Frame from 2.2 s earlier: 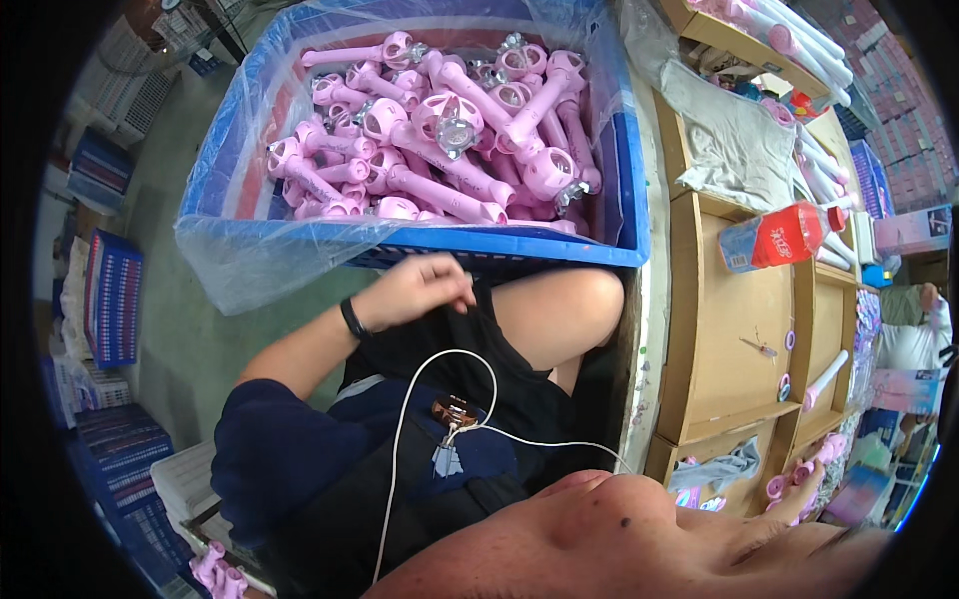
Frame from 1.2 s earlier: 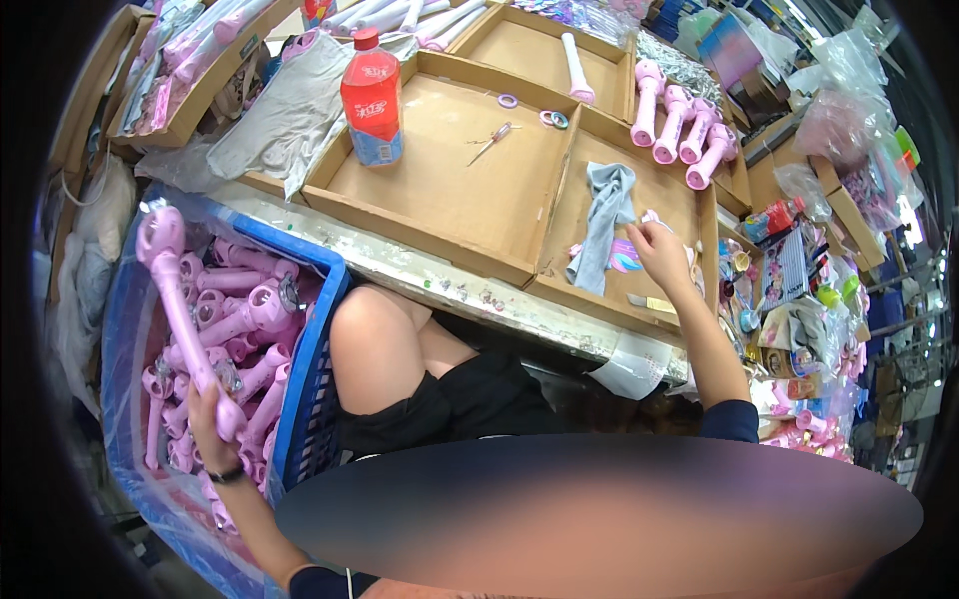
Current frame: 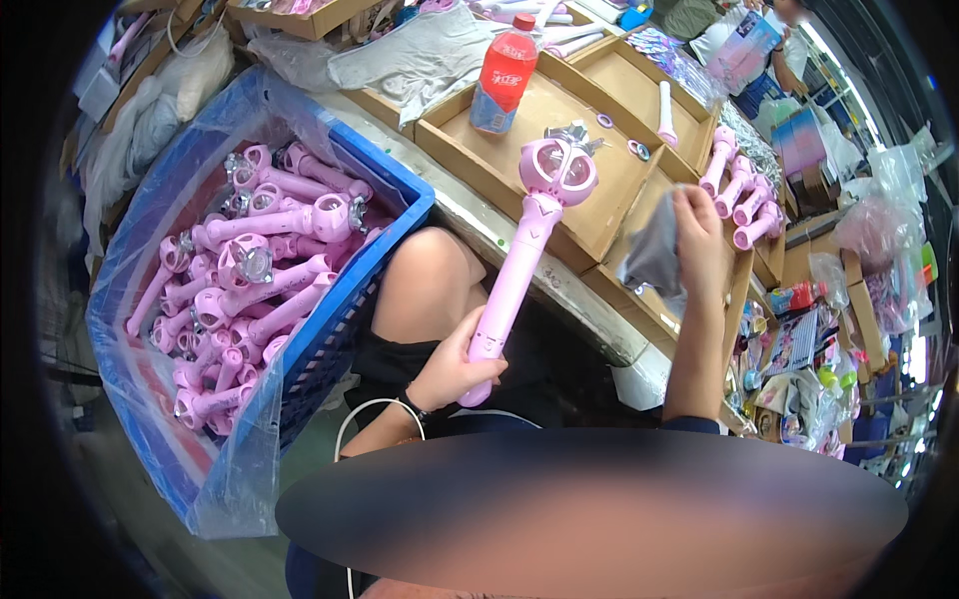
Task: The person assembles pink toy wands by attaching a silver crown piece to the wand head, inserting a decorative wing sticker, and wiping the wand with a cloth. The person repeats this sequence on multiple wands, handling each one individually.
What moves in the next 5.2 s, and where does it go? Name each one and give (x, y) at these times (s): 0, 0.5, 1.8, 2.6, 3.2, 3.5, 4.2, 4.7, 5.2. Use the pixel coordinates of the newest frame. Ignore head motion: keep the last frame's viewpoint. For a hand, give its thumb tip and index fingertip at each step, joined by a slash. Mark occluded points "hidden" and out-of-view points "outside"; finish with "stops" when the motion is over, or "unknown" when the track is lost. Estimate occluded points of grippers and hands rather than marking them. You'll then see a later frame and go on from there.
pink toy wand with silver crown: (524, 258) (543, 279) (562, 257) (424, 260) (400, 274) (391, 280) (386, 268) (377, 273) (441, 319)
gray wiping cloth: (656, 252) (575, 236) (544, 260) (497, 334) (488, 348) (546, 342) (524, 342) (528, 337) (585, 274)
left hand: (504, 367)/(499, 310) (525, 378)/(527, 330) (450, 318)/(484, 314) (449, 264)/(437, 233) (340, 266)/(383, 222) (322, 246)/(360, 235) (304, 252)/(371, 220) (294, 238)/(362, 213) (426, 250)/(475, 272)
right hand: (677, 193)/(667, 195) (596, 267)/(595, 256) (527, 274)/(522, 259) (486, 357)/(503, 335) (490, 381)/(496, 346) (522, 351)/(521, 330) (497, 387)/(498, 353) (560, 324)/(539, 338) (579, 285)/(585, 267)

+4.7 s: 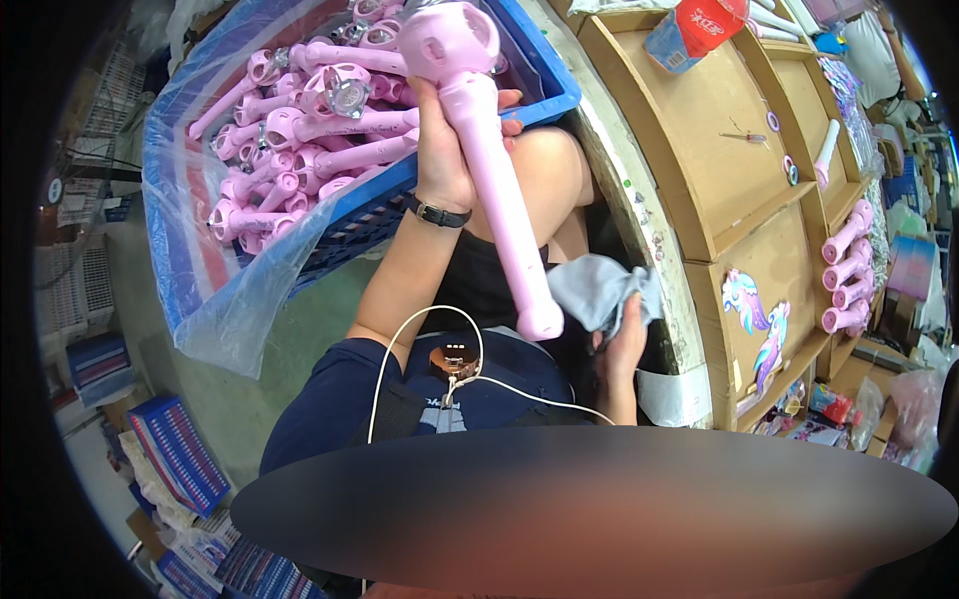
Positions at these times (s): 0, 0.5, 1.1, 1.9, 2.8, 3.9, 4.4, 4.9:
pink toy wand with silver crown: (484, 154) (530, 234) (562, 283) (568, 274) (564, 294) (569, 287) (577, 281) (579, 288)
gray wiping cloth: (604, 292) (697, 267) (688, 215) (725, 271) (653, 226) (693, 289) (636, 308) (684, 248)
left hand: (401, 80)/(492, 83) (547, 153)/(587, 201) (601, 223)/(608, 283) (599, 212)/(619, 275) (599, 256)/(599, 270) (582, 228)/(613, 284) (601, 276)/(608, 248) (598, 306)/(606, 225)
right hand: (638, 295)/(611, 297) (682, 272)/(695, 256) (660, 234)/(664, 208) (724, 282)/(728, 256) (644, 244)/(653, 222) (679, 300)/(690, 262) (619, 310)/(639, 278) (678, 246)/(670, 231)

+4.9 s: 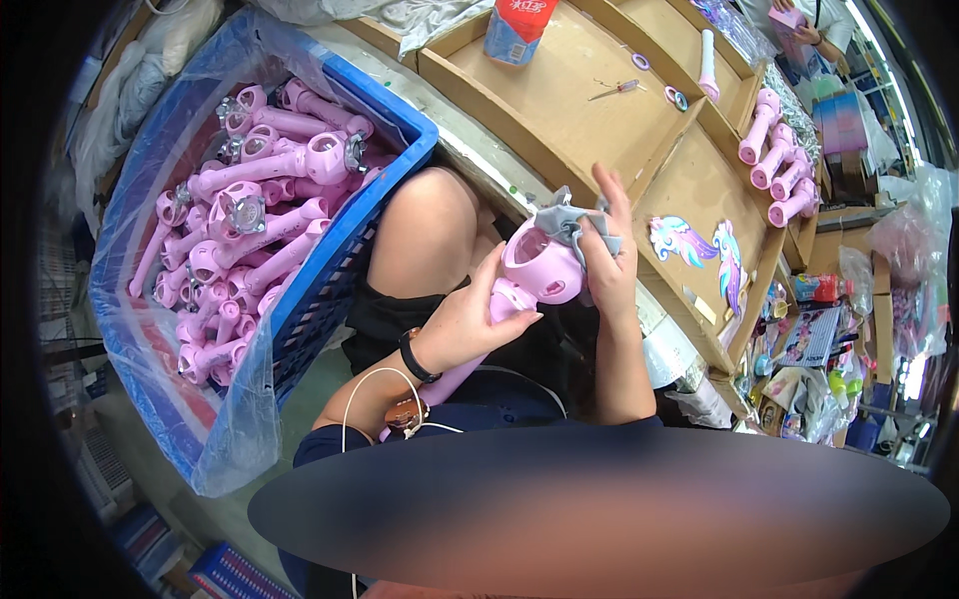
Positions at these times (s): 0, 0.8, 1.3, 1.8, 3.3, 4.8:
pink toy wand with silver crown: (506, 305) (485, 301) (499, 291) (489, 279) (503, 275) (499, 236)
gray wiping cloth: (578, 229) (608, 270) (602, 251) (686, 244) (733, 249) (708, 233)
left hand: (531, 314)/(507, 238) (498, 332)/(494, 242) (517, 306)/(470, 213) (518, 314)/(480, 188) (535, 315)/(488, 208) (506, 269)/(502, 239)
right hand: (580, 227)/(567, 217) (590, 275)/(602, 261) (583, 259)/(587, 243) (732, 234)/(717, 223) (543, 286)/(576, 169) (662, 186)/(681, 178)

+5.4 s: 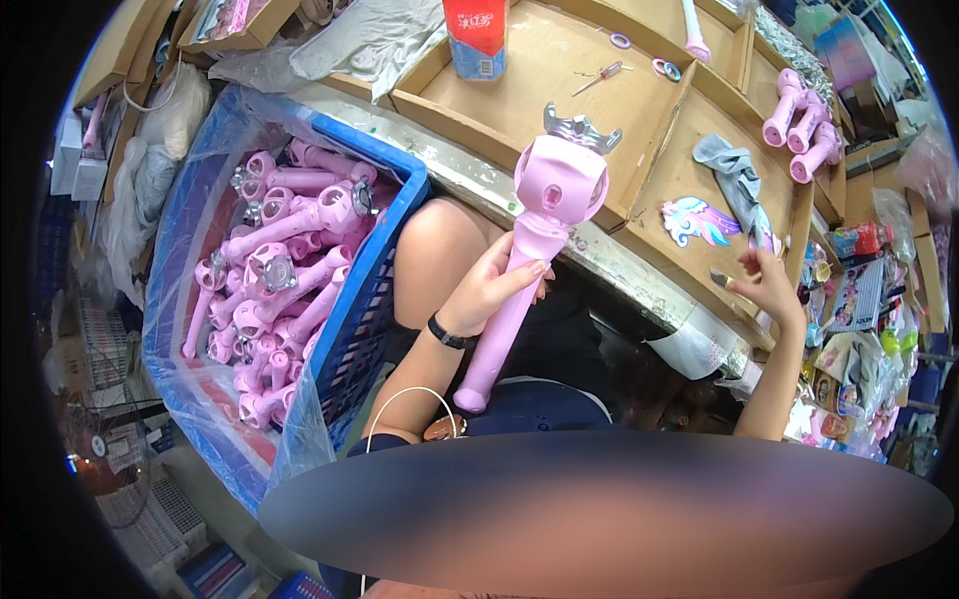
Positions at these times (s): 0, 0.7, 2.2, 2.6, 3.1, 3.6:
pink toy wand with silver crown: (529, 262) (531, 260) (590, 283) stops
small blade tool with cream handle: (730, 282) (740, 269) (676, 198) (675, 202) (685, 216) (693, 194)
left hand: (538, 266)/(545, 245) (509, 217)/(553, 252) (587, 233)/(568, 206) (589, 233)/(573, 203) stops
right hand: (733, 286)/(744, 264) (742, 276)/(745, 270) (661, 214)/(669, 202) (659, 211)/(670, 201) (668, 213)/(678, 204) (679, 198)/(688, 190)

